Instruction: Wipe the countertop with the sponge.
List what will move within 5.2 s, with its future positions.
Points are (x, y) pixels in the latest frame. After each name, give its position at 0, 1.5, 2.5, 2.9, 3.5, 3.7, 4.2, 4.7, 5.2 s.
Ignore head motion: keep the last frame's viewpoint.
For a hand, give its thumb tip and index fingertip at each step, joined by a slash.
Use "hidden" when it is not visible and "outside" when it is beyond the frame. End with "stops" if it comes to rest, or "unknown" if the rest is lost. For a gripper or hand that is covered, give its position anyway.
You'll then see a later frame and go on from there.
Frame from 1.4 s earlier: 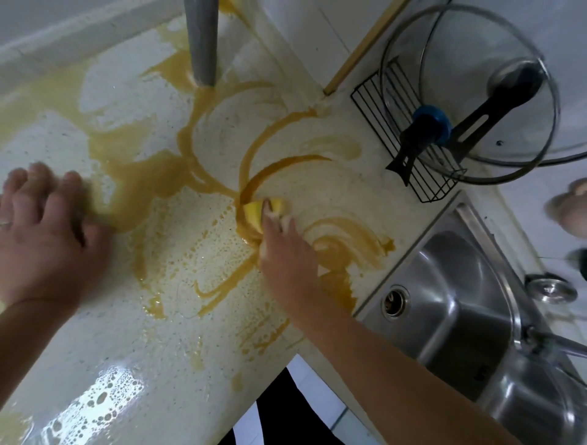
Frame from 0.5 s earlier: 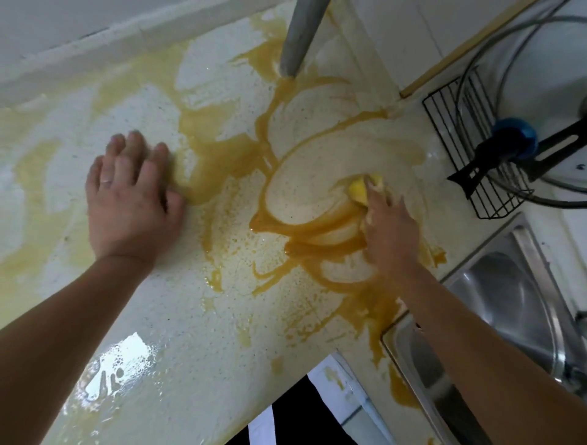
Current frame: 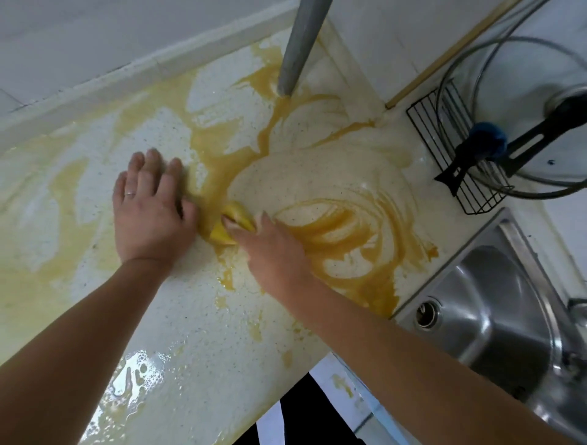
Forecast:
yellow sponge: (229, 225) (392, 215) (251, 266) (313, 260) (278, 277) (337, 204) (302, 290) (437, 258) (340, 282)
left hand: (185, 198)/(170, 160) (184, 195)/(172, 159) (188, 217)/(190, 191) (176, 263)/(182, 233) (183, 245)/(190, 215) (185, 238)/(191, 211) (192, 237)/(197, 211) (250, 266)/(253, 236) (264, 261)/(271, 234)
right hand: (255, 241)/(227, 214) (375, 239)/(399, 217) (260, 303)/(256, 265) (325, 286)/(325, 253) (287, 304)/(283, 271) (334, 229)/(343, 203) (302, 315)/(309, 282) (431, 282)/(437, 265) (343, 307)/(349, 275)

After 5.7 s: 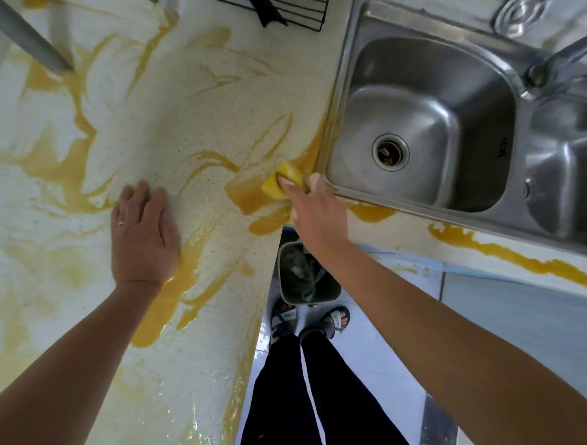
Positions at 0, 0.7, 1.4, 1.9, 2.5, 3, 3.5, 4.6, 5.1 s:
yellow sponge: (283, 180) (263, 175) (204, 215) (194, 254) (188, 270) (295, 175) (321, 193) (473, 237) (461, 233)
left hand: (161, 214)/(157, 192) (160, 214)/(155, 192) (158, 212)/(154, 191) (155, 210)/(153, 187) (155, 208)/(153, 186) (156, 208)/(152, 185) (157, 206)/(155, 186) (311, 226)/(307, 182) (315, 222)/(303, 173)
right hand: (299, 205)/(287, 176) (265, 191)/(266, 171) (215, 240)/(202, 215) (218, 274)/(197, 255) (214, 281)/(190, 271) (308, 203)/(303, 172) (343, 217)/(321, 193) (495, 274)/(475, 239) (466, 264)/(461, 237)

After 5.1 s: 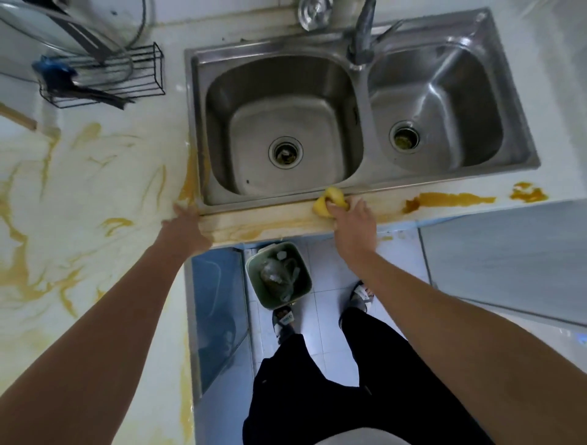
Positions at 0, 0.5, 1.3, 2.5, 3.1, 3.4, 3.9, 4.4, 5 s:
yellow sponge: (329, 202) (325, 209) (542, 179) (561, 179) (506, 181) (402, 190) (480, 189) (235, 219) (318, 205)
left hand: (210, 238)/(189, 204) (237, 236)/(204, 211) (354, 248)/(354, 214) (326, 242)/(347, 214) (326, 243)/(352, 213) (332, 242)/(357, 210) (288, 247)/(283, 210) (204, 294)/(177, 259) (222, 274)/(213, 239)
right hand: (343, 225)/(331, 205) (334, 220)/(326, 204) (525, 198)/(530, 191) (536, 195)/(553, 186) (496, 200)/(502, 195) (393, 209)/(399, 193) (466, 203)/(469, 204) (237, 237)/(236, 221) (332, 219)/(322, 204)

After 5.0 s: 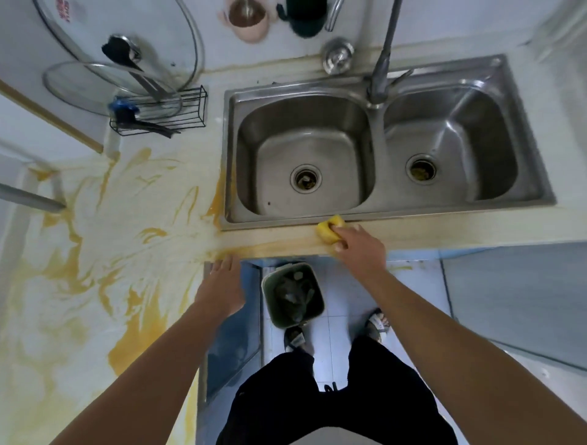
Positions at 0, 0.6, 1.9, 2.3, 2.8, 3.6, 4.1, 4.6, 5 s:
yellow sponge: (330, 229) (585, 210) (479, 221) (432, 224) (333, 241) (243, 233) (130, 334) (145, 368) (169, 427)
left hand: (237, 285)/(233, 253) (359, 257)/(361, 224) (363, 261)/(367, 223) (362, 260)/(363, 226) (331, 248)/(323, 241) (249, 259)/(248, 253) (145, 341)/(150, 338) (167, 368)/(154, 368) (189, 424)/(181, 438)
right hand: (342, 243)/(334, 228) (572, 227)/(578, 217) (451, 244)/(481, 217) (427, 245)/(427, 233) (337, 239)/(331, 242) (253, 254)/(228, 242) (240, 292)/(236, 275) (271, 298)/(269, 289) (283, 301)/(283, 299)

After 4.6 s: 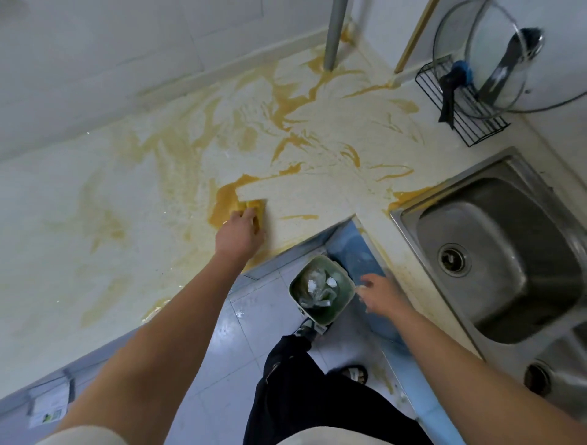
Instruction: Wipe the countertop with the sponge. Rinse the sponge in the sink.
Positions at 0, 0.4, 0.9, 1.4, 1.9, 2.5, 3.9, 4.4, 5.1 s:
yellow sponge: (250, 212) (219, 257) (325, 200) (429, 235) outside outside (567, 264) (567, 258) (580, 249)
left hand: (259, 230)/(251, 218) (227, 273)/(215, 271) (324, 220)/(326, 203) (428, 239)/(421, 232) outside outside (586, 248)/(570, 255) (576, 242)/(570, 248) outside
right hand: (359, 292)/(359, 284) (361, 304)/(360, 302) (423, 345)/(420, 334) (515, 407)/(511, 396) outside outside outside/(578, 264) (584, 252)/(572, 252) outside

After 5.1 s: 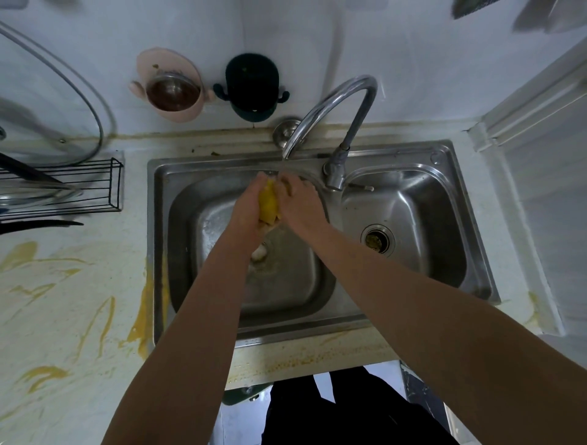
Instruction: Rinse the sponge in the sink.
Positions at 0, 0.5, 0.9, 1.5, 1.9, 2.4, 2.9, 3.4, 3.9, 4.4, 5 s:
yellow sponge: (268, 202) (272, 202) (270, 199) (270, 204) (268, 202) (273, 200) (262, 189) (245, 196) (279, 190) (303, 186) (293, 181)
left hand: (266, 174)/(281, 186) (294, 194)/(290, 196) (288, 187)/(283, 196) (287, 188)/(271, 212) (278, 196)/(280, 212) (270, 199)/(258, 184) (241, 183)/(232, 168) (221, 186)/(220, 178) (240, 161)/(262, 174) (295, 166)/(295, 175) (276, 164)/(279, 166)
right hand: (278, 180)/(275, 181) (286, 204)/(277, 192) (314, 215)/(311, 218) (314, 226)/(309, 232) (295, 208)/(291, 223) (279, 197)/(283, 191) (277, 169)/(274, 166) (256, 143)/(261, 166) (299, 190)/(288, 166) (318, 185)/(307, 163) (301, 160)/(292, 159)

